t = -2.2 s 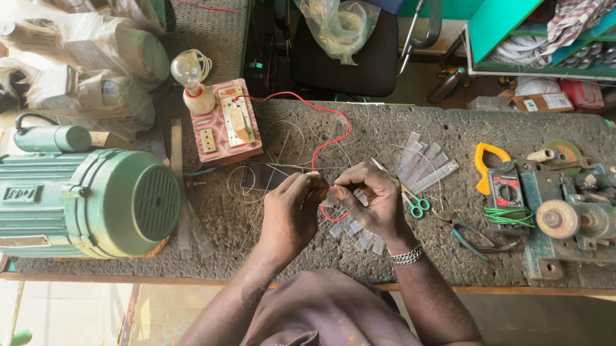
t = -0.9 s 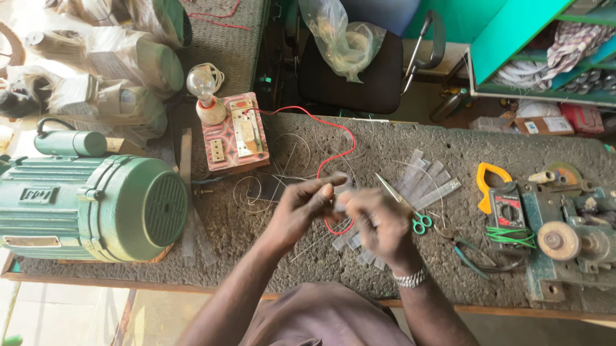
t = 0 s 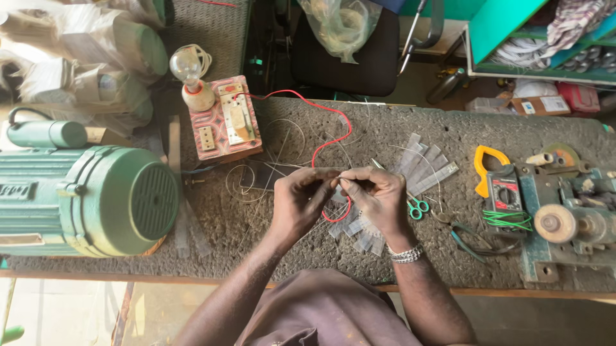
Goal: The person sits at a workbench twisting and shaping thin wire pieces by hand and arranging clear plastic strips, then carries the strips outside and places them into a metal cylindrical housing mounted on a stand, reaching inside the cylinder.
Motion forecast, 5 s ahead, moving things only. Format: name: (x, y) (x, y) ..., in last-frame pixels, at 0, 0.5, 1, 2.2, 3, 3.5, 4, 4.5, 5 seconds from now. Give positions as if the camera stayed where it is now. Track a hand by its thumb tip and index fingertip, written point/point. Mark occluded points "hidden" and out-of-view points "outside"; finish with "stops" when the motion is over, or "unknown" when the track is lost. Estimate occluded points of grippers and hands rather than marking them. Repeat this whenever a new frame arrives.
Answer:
left hand: (333, 183)/(335, 175) (333, 185)/(333, 184) (334, 185)/(335, 187) (336, 191)/(334, 188) (338, 185)/(332, 177) (332, 192)/(332, 182) (341, 195)/(342, 189) (337, 190)/(336, 183) (339, 198)/(338, 191)
right hand: (344, 183)/(343, 175) (343, 187)/(343, 181) (342, 189)/(342, 183) (341, 195)/(339, 187) (341, 183)/(348, 179) (343, 189)/(343, 184) (351, 196)/(355, 194) (351, 191)/(352, 190) (346, 193)/(349, 188)

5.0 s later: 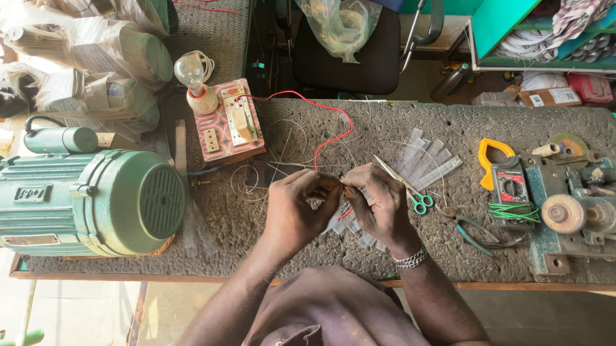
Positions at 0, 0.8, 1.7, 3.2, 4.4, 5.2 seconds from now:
clear plastic strip: (342, 190) (407, 150) (375, 149) stops
clear plastic strip: hidden hidden hidden (192, 192) (264, 173) (316, 168)
left hand: (338, 190)/(336, 183) (339, 202)/(345, 179) (368, 204)/(370, 190) (216, 211)/(183, 201) (269, 208)/(269, 203) (311, 176)/(311, 167)
right hand: (344, 185)/(347, 181) (443, 126)/(440, 131) (387, 174)/(390, 171) (357, 194)/(358, 189) (311, 200)/(300, 197) (321, 199)/(319, 190)

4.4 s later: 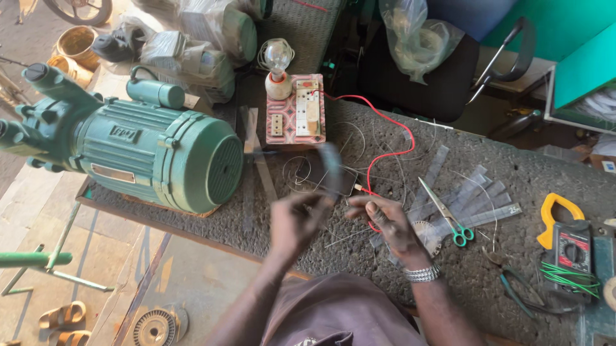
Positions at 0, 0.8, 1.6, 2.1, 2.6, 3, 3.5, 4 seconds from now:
clear plastic strip: (331, 168) (384, 177) (390, 209) (388, 211) (397, 201) (391, 205) (399, 200) (406, 206)
left hand: (327, 203)/(327, 198) (381, 183)/(383, 174) (385, 200)/(385, 206) (386, 210)/(384, 208) (389, 196)/(390, 195) (393, 192)/(394, 184) (397, 198)/(397, 191) (400, 204)/(401, 198)
right hand: (368, 207)/(355, 201) (379, 208)/(379, 199) (399, 211)/(401, 207) (393, 215)/(392, 209) (407, 213)/(407, 206) (397, 207)/(404, 192) (406, 197)/(406, 192) (412, 211)/(417, 207)

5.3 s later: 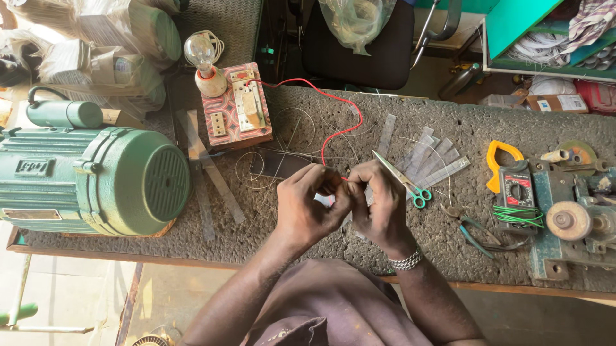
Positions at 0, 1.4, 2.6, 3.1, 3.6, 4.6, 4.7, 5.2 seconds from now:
clear plastic strip: (345, 189) (314, 172) (345, 182) (346, 182) (332, 193) (350, 172) (350, 173) (345, 187)
left hand: (341, 187)/(334, 183) (312, 149)/(324, 150) (340, 176)/(342, 178) (341, 182)/(341, 183) (332, 171)/(336, 172) (343, 168)/(343, 162) (341, 170)/(340, 164) (333, 165)/(334, 162)
right hand: (353, 183)/(359, 183) (332, 203)/(332, 201) (352, 179)/(351, 174) (350, 185)/(349, 178) (363, 187)/(362, 184) (350, 171)/(353, 160) (349, 171)/(352, 163) (373, 160)/(374, 165)

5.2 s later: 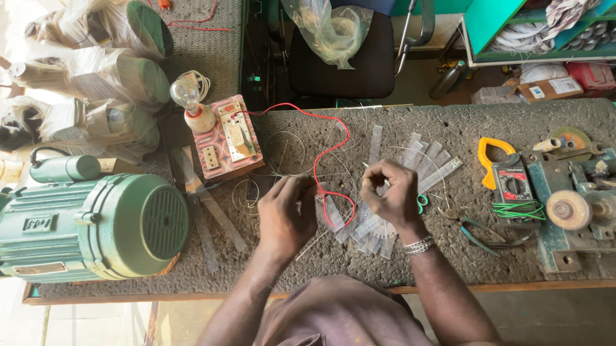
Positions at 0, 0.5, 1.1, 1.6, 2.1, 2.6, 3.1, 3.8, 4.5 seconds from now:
clear plastic strip: (327, 210) (331, 202) (328, 207) (344, 207) (376, 172) (381, 154) stops
clear plastic strip: (210, 202) (210, 202) (210, 202) (210, 202) (210, 202) (210, 202) (216, 214) (246, 205) (318, 222)
left hand: (316, 188)/(317, 185) (327, 193)/(326, 187) (334, 204)/(328, 199) (341, 218)/(332, 191) (340, 208)/(341, 198) (349, 209)/(350, 187) (254, 213)/(241, 192) (253, 204)/(257, 202) (329, 191)/(329, 183)
right hand: (357, 176)/(359, 181) (336, 195)/(340, 190) (338, 194)/(342, 194) (366, 174)/(364, 178) (389, 182)/(395, 179) (403, 175)/(406, 173) (379, 187)/(382, 179) (335, 203)/(336, 191) (338, 196)/(338, 189)

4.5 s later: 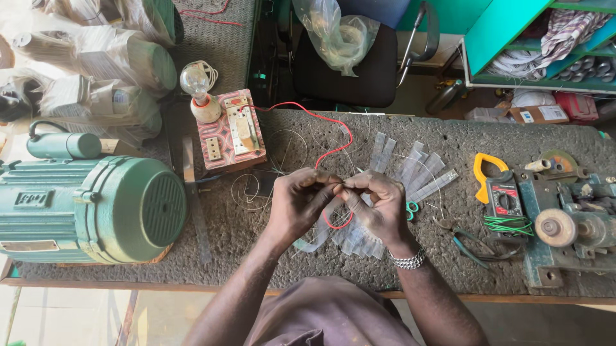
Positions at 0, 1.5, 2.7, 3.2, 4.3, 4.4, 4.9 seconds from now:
clear plastic strip: (322, 219) (323, 207) (338, 200) (335, 195) (339, 207) (338, 208) (319, 215)
left hand: (338, 189)/(338, 181) (323, 186)/(324, 188) (333, 200)/(334, 193) (326, 189)/(326, 186) (338, 207)/(333, 201) (333, 207)/(328, 202) (323, 186)/(329, 172)
right hand: (344, 194)/(346, 188) (361, 194)/(359, 188) (343, 201)/(349, 199) (347, 200)/(349, 192) (344, 200)/(348, 197) (343, 202)/(347, 201) (339, 211)/(341, 212)

